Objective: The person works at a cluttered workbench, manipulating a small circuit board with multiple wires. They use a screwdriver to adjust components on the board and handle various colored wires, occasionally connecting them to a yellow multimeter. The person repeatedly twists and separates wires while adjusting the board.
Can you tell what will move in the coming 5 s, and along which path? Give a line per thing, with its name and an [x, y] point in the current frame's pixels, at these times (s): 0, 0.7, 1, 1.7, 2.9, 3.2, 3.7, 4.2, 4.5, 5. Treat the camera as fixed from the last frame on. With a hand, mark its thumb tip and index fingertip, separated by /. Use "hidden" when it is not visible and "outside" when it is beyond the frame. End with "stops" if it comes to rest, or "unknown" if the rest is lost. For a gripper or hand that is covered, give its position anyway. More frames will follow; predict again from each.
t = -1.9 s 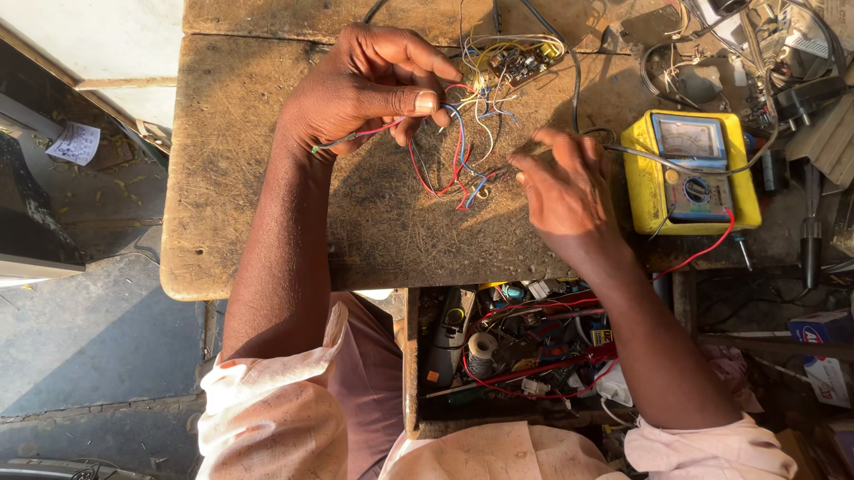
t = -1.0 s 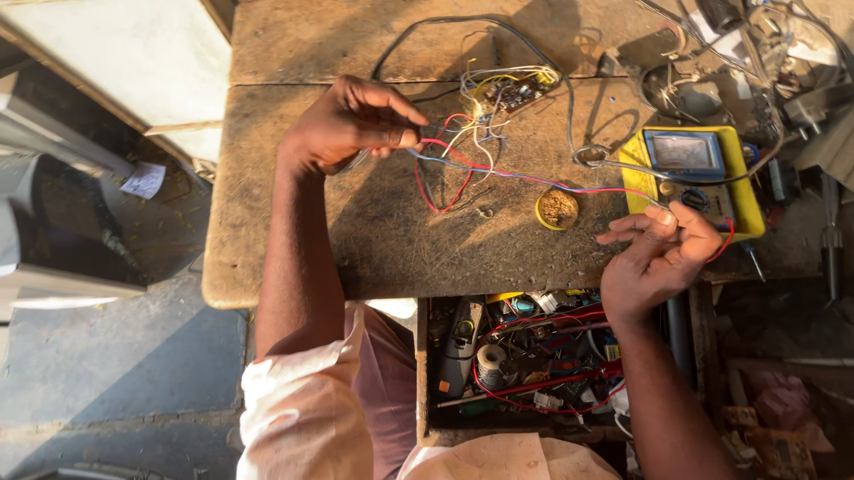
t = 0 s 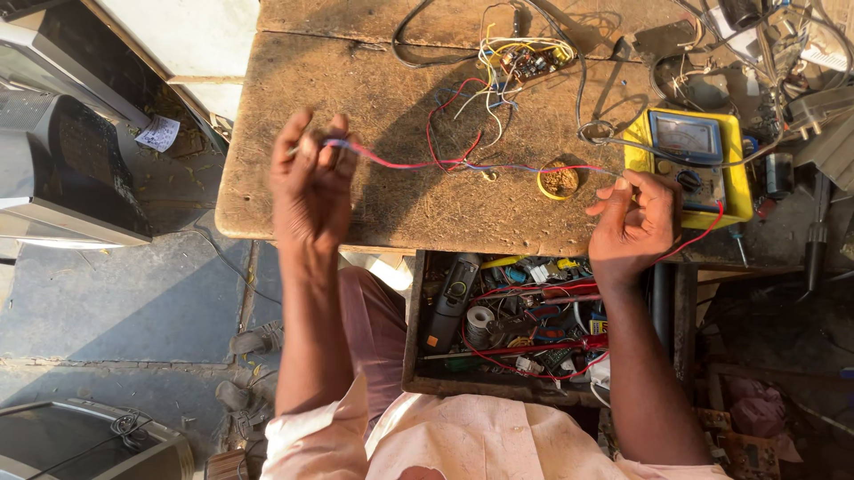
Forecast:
red and blue wire pair: [474, 167] [536, 125] [518, 163] [520, 161] [511, 188] [509, 192] [528, 154] [519, 158] [526, 183] [528, 187]
left hand: [315, 147]/[308, 120] [492, 150]/[493, 138] [502, 152]/[507, 139] [513, 170]/[514, 162] [501, 183]/[508, 171] [502, 184]/[508, 170] [486, 152]/[492, 136] [504, 179]/[508, 171] [511, 182]/[510, 174] [511, 176]/[506, 172]
right hand: [623, 184]/[628, 173] [612, 138]/[630, 116] [543, 151]/[553, 124] [525, 166]/[526, 142] [522, 174]/[520, 159] [521, 172]/[521, 158] [554, 162]/[558, 141] [527, 174]/[533, 153] [532, 170]/[530, 160] [532, 174]/[527, 161]

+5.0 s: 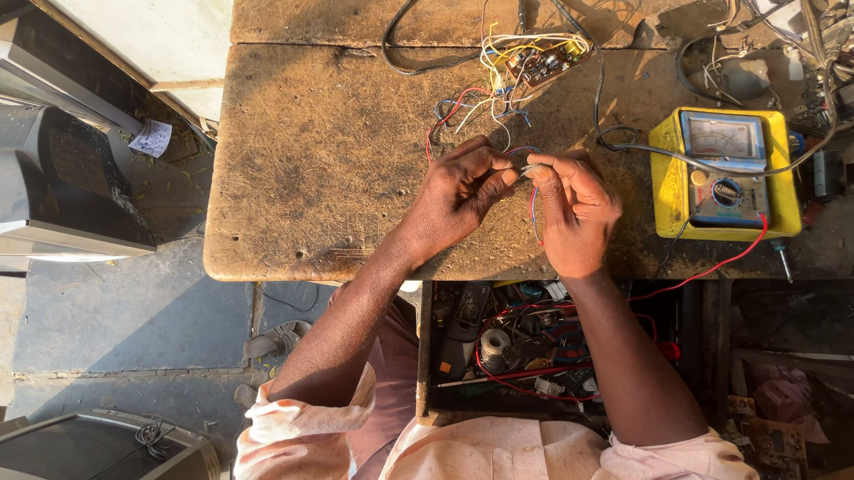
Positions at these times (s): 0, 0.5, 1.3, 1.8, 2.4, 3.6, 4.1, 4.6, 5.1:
red and blue wire pair: [534, 189] [534, 193] [534, 189] [531, 191] [525, 192] [516, 194] stops
left hand: [515, 179]/[510, 174] [516, 185]/[516, 173] [514, 182]/[523, 172] [513, 188]/[518, 156] [510, 187]/[514, 154] [511, 190]/[518, 153] [512, 187]/[516, 155] [510, 185]/[517, 165] [513, 180]/[514, 171]

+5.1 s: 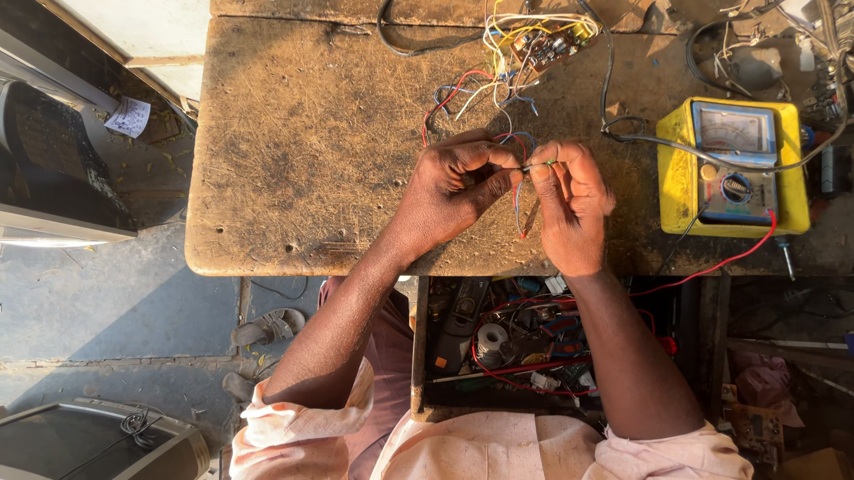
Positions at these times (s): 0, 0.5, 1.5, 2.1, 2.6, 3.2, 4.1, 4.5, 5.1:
small circuit board with white and yellow wires: [551, 43] [551, 43] [551, 43] [551, 43] [557, 34] [547, 13] [591, 121] [595, 124] [599, 134]
red and blue wire pair: [519, 187] [518, 189] [501, 155] [544, 136] [554, 135] [552, 131] hidden hidden hidden
left hand: [516, 179]/[516, 169] [515, 178]/[515, 166] [300, 86]/[323, 111] [379, 142]/[281, 95] [539, 87]/outside [538, 41]/outside [534, 126]/[572, 75] [539, 119]/[568, 81] [556, 136]/[599, 95]
right hand: [535, 169]/[536, 160] [542, 161]/[537, 152] [553, 170]/[562, 160] [574, 176]/[583, 158] [589, 161]/[601, 148] [592, 158]/[606, 144] [605, 153]/[655, 126] [605, 154]/[648, 136] [602, 158]/[651, 135]

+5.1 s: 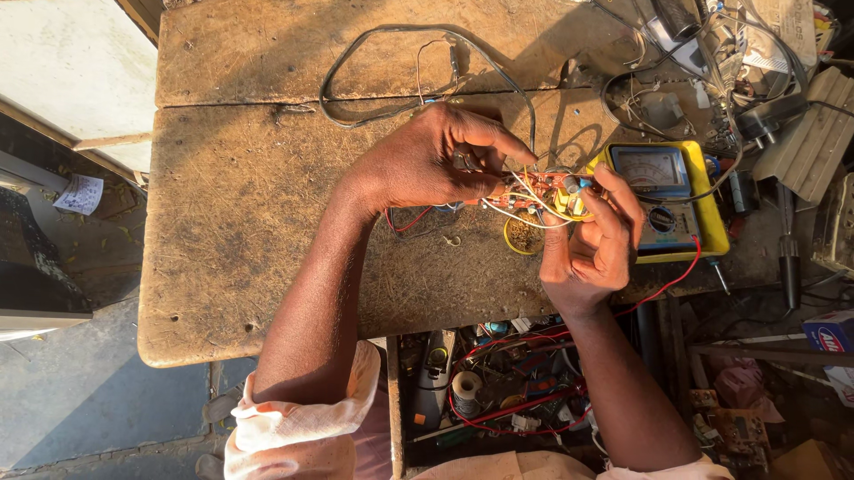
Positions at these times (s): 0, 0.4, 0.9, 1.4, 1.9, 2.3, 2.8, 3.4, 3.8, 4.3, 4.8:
small circuit board with white and yellow wires: [539, 193] [539, 195] [535, 197] [541, 196] [547, 189] [549, 188] [551, 188] [548, 188] [550, 187] [555, 184] [556, 183]
left hand: [501, 198]/[533, 161] [498, 188]/[530, 159] [514, 189]/[538, 171] [538, 193]/[536, 181] [511, 187]/[548, 167] [506, 207]/[557, 170] [512, 209]/[550, 161] [496, 197]/[544, 153] [497, 197]/[543, 152] [498, 194]/[544, 146] [501, 196]/[540, 145]
right hand: [547, 210]/[585, 189] [549, 211]/[585, 188] [548, 212]/[583, 186] [544, 210]/[576, 187] [560, 204]/[597, 176] [561, 204]/[600, 177] [563, 206]/[602, 175] [567, 204]/[604, 176] [563, 206]/[606, 180] [560, 206]/[604, 193] [559, 203]/[605, 197]

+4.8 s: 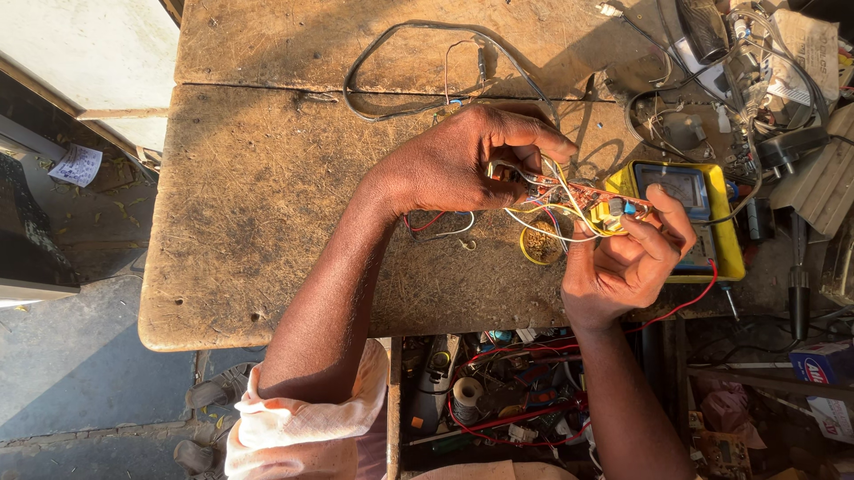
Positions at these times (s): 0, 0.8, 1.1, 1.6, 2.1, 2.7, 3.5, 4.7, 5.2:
small circuit board with white and yellow wires: [582, 199] [554, 196] [558, 195] [578, 191] [585, 177] [585, 174] [574, 170] [565, 192] [560, 205]
red and blue wire pair: [555, 224] [523, 203] [510, 198] [533, 206] [531, 205] hidden hidden hidden hidden
left hand: [523, 207]/[570, 159] [523, 196]/[557, 147] [535, 180]/[567, 131] [562, 132]/[538, 116] [586, 199]/[565, 177] [570, 188]/[574, 169] [562, 172]/[549, 167] [570, 199]/[571, 178] [544, 211]/[574, 174]
right hand: [580, 219]/[630, 217] [552, 216]/[584, 183] [544, 214]/[576, 196] [553, 211]/[591, 196] [567, 205]/[598, 194] [554, 212]/[595, 191] [543, 220]/[584, 190] [523, 217]/[575, 206] [502, 242]/[564, 221]

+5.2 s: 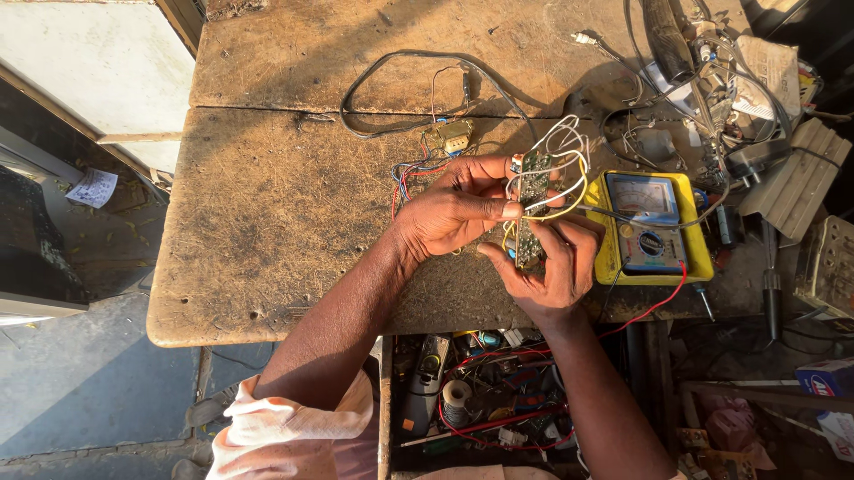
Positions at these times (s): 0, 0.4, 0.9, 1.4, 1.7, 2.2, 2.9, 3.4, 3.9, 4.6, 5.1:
small circuit board with white and yellow wires: [531, 207] [521, 208] [538, 190] [552, 183] [521, 194] [519, 223] [528, 230] stops
black-handled soldering iron: hidden hidden hidden hidden hidden hidden [803, 306] [703, 341] [643, 316] stops
left hand: [516, 212]/[543, 178] [511, 209]/[527, 187] [540, 205]/[536, 188] [548, 205]/[541, 189] [530, 196]/[525, 183] [494, 221]/[506, 173] [511, 228]/[540, 202] [518, 239]/[539, 212] [526, 241]/[534, 226] [525, 240]/[524, 227] [534, 245]/[522, 233]
right hand: [481, 243]/[534, 220] [475, 256]/[526, 218] [520, 224]/[538, 203] [527, 220]/[543, 201] [520, 231]/[532, 209] [767, 317]/[838, 321] [791, 362]/[785, 366] [729, 373]/[735, 355] [669, 342]/[674, 331] stops

